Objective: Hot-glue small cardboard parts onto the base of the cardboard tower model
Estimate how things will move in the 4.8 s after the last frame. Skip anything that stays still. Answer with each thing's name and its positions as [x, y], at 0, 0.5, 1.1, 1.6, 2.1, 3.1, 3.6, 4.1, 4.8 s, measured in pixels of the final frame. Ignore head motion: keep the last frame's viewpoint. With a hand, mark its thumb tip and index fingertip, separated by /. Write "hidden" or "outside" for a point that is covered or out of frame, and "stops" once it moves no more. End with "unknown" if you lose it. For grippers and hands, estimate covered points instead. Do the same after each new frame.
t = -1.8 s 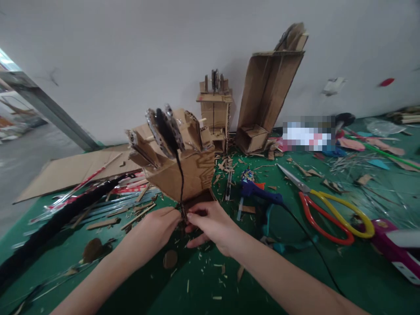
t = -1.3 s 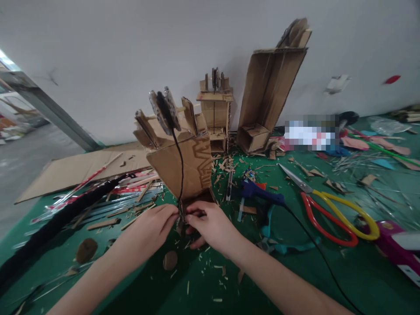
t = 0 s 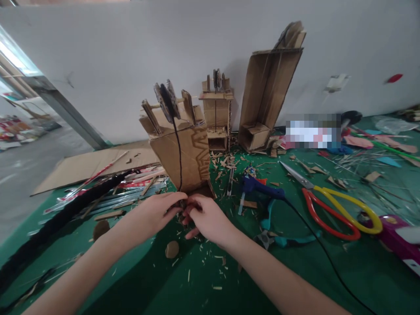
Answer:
blue hot glue gun: [259, 188] [259, 188] [256, 187] [271, 169] [216, 188] [217, 196] [219, 200] [217, 203] [218, 204]
left hand: [179, 207]/[189, 201] [179, 206]/[182, 210] [183, 206]/[183, 190] [176, 207]/[177, 189] [179, 204]/[178, 195] stops
right hand: [188, 209]/[180, 206] [188, 211]/[182, 212] [269, 194]/[268, 186] [260, 184]/[258, 188] [210, 205]/[217, 214] [213, 215]/[222, 220] [212, 219]/[222, 224] [212, 222]/[222, 227] [211, 215]/[212, 222]

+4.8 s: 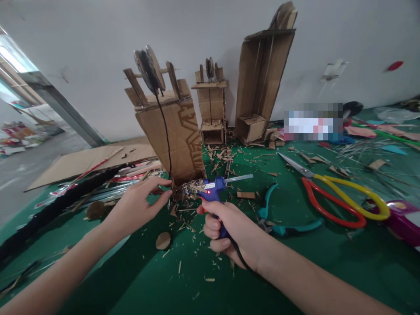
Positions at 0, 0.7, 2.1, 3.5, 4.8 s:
cardboard tower with pulley, black cord and printed side: [172, 136] [172, 136] [172, 136] [172, 136] [181, 137]
blue hot glue gun: [211, 192] [212, 193] [210, 183] [222, 201] [266, 167]
left hand: [170, 192]/[171, 184] [171, 193]/[172, 184] [173, 194]/[172, 186] [101, 212]/[111, 199] [170, 198]/[167, 208]
right hand: [203, 202]/[204, 210] [204, 205]/[207, 212] [201, 191]/[208, 205] [213, 216]/[223, 221] [273, 175]/[274, 173]

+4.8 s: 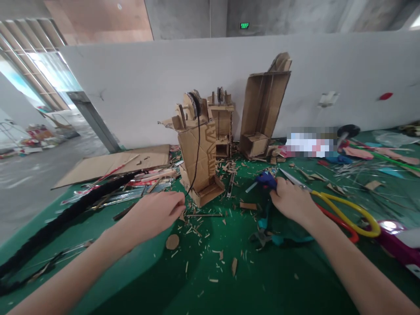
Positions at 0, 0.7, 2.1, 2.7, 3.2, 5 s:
right hand: [273, 188]/[275, 187] [223, 188]/[219, 183] [218, 193]/[216, 196] stops

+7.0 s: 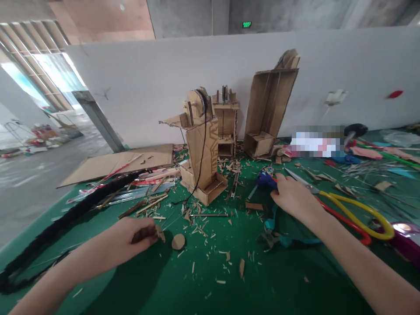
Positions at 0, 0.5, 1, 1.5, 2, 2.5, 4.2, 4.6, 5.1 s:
blue hot glue gun: [267, 182] [259, 190] [205, 219] [204, 222] [206, 221] [205, 222] [206, 222] [210, 223] [177, 302]
left hand: [157, 236]/[155, 242] [156, 235]/[154, 241] [158, 235]/[155, 241] [159, 235]/[155, 241] [157, 235]/[155, 241] [157, 234]/[156, 239] [159, 234]/[157, 241] [156, 234]/[163, 221] [155, 233]/[163, 230]
right hand: [276, 189]/[275, 183] [246, 204]/[250, 212] [197, 236]/[206, 246] [195, 237]/[205, 247] [196, 238]/[207, 249] [196, 238]/[206, 251] [195, 236]/[206, 249] [200, 239]/[204, 251] [206, 300]/[194, 275]

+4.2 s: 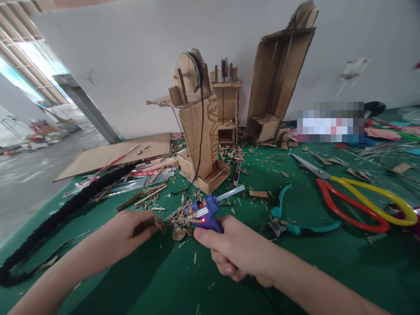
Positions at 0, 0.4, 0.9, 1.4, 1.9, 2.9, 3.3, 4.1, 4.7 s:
blue hot glue gun: [205, 214] [211, 214] [180, 295] [173, 284] [191, 285] [201, 295] [204, 303] [208, 312] [196, 295]
small cardboard disc with a stick: [160, 225] [160, 224] [159, 227] [162, 223] [176, 225] stops
left hand: [158, 226]/[157, 232] [155, 226]/[162, 213] [153, 226]/[162, 221] [156, 217]/[164, 217] [170, 217]/[177, 214] [170, 223]/[179, 224] stops
right hand: [194, 229]/[207, 241] [200, 231]/[205, 243] [209, 292]/[195, 266] [192, 271]/[191, 256] [217, 263]/[209, 250] [226, 280]/[217, 272] [228, 283]/[220, 277] [237, 293]/[221, 276] [224, 283]/[216, 270]

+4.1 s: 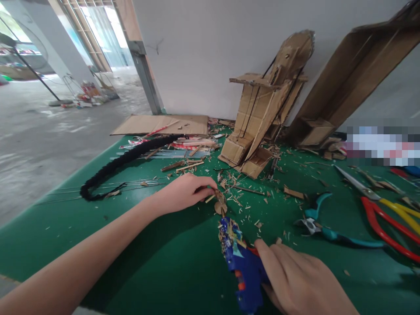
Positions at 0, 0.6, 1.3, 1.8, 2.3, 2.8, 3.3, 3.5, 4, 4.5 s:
blue hot glue gun: [243, 267] [235, 251] [241, 256] [242, 256] [236, 249] [237, 257] [285, 185] [274, 169] [261, 167] [260, 175]
left hand: [212, 190]/[216, 195] [213, 191]/[216, 195] [213, 191]/[216, 195] [212, 190]/[216, 195] [213, 190]/[216, 194] [211, 189]/[218, 193] [210, 187]/[206, 193] [214, 203]/[205, 206] [213, 201]/[203, 208] [211, 202]/[209, 208]
right hand: [274, 261]/[257, 245] [265, 249]/[252, 239] [268, 251]/[257, 247] [270, 251]/[257, 242] [264, 246]/[250, 239] [268, 246]/[248, 234] [278, 198]/[287, 205] [271, 185]/[289, 192] [267, 180]/[270, 190] [264, 187]/[269, 195]

